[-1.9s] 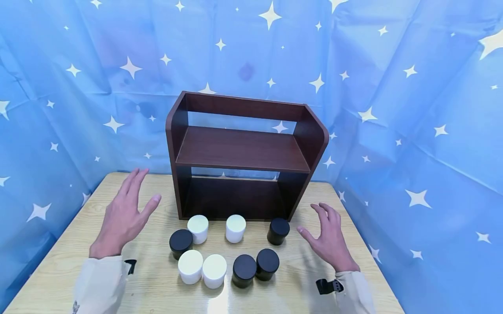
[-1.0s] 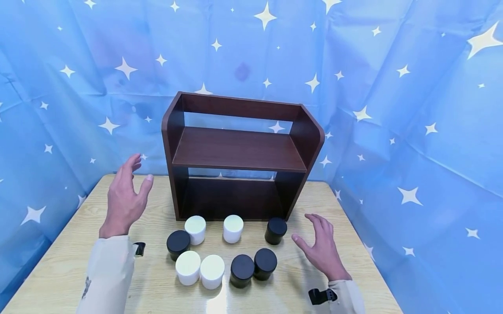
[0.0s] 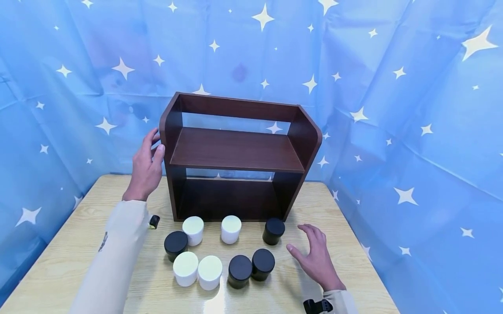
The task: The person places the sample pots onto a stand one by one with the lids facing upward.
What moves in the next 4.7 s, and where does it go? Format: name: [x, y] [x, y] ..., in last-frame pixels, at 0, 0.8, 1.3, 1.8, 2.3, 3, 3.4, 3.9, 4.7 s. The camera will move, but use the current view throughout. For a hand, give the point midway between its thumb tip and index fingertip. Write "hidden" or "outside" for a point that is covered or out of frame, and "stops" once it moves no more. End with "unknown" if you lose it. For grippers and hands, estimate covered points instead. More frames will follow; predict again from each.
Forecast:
right hand: [299, 236] [295, 240] [294, 240] [293, 238] [291, 237] [285, 232] [284, 231] [280, 231] [279, 231]

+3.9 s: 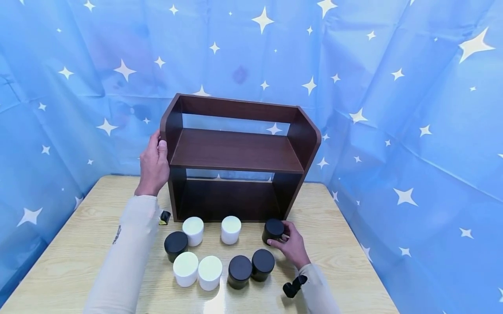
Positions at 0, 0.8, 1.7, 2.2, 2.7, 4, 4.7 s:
black sample pot: [273, 231] [274, 231] [274, 229] [274, 223] [279, 219] [287, 199] [290, 182]
right hand: [280, 231] [279, 232] [279, 228] [280, 222] [284, 218] [292, 197] [296, 182]

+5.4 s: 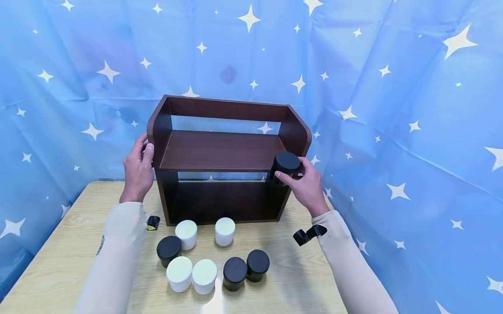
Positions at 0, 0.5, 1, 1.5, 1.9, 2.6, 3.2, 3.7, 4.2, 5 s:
black sample pot: [284, 168] [282, 161] [279, 155] [275, 152] [273, 148] [270, 142] [271, 139] stops
right hand: [290, 166] [288, 159] [285, 154] [282, 150] [279, 145] [278, 138] [279, 135] [279, 132] [280, 122] [272, 113]

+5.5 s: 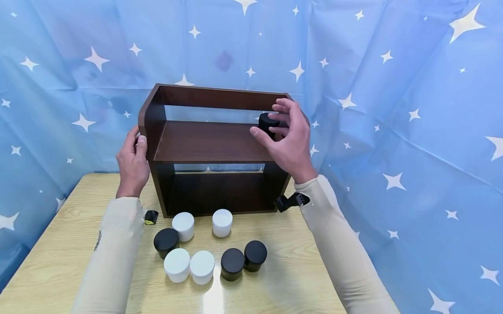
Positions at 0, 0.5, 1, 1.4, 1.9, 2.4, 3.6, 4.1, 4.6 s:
right hand: [270, 115] [271, 139] [263, 174] [261, 193] [261, 213] [259, 235] [257, 255] stops

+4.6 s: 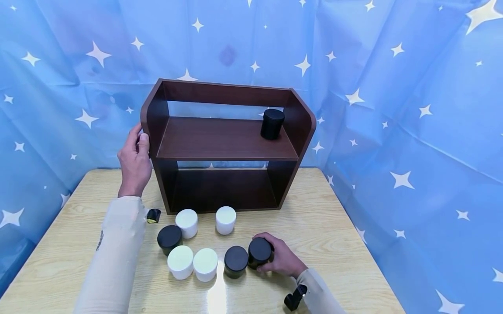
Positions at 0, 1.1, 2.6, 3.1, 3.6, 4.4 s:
black sample pot: [259, 253] [263, 248] [266, 238] [268, 232] [271, 227] [274, 214]
right hand: [260, 255] [265, 250] [266, 239] [268, 233] [271, 227] [274, 213]

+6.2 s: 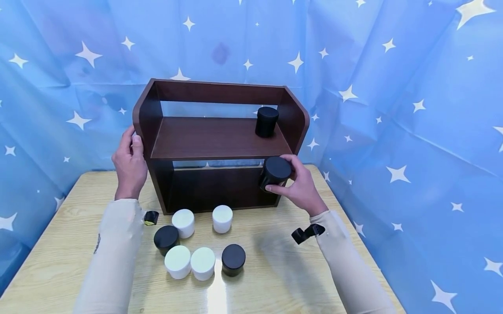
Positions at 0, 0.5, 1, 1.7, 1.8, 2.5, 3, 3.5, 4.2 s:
black sample pot: [275, 174] [272, 161] [271, 149] [270, 141] [271, 140] [273, 134] stops
right hand: [278, 173] [275, 159] [276, 145] [277, 136] [278, 136] [280, 131] [281, 129] [282, 128] [276, 124]

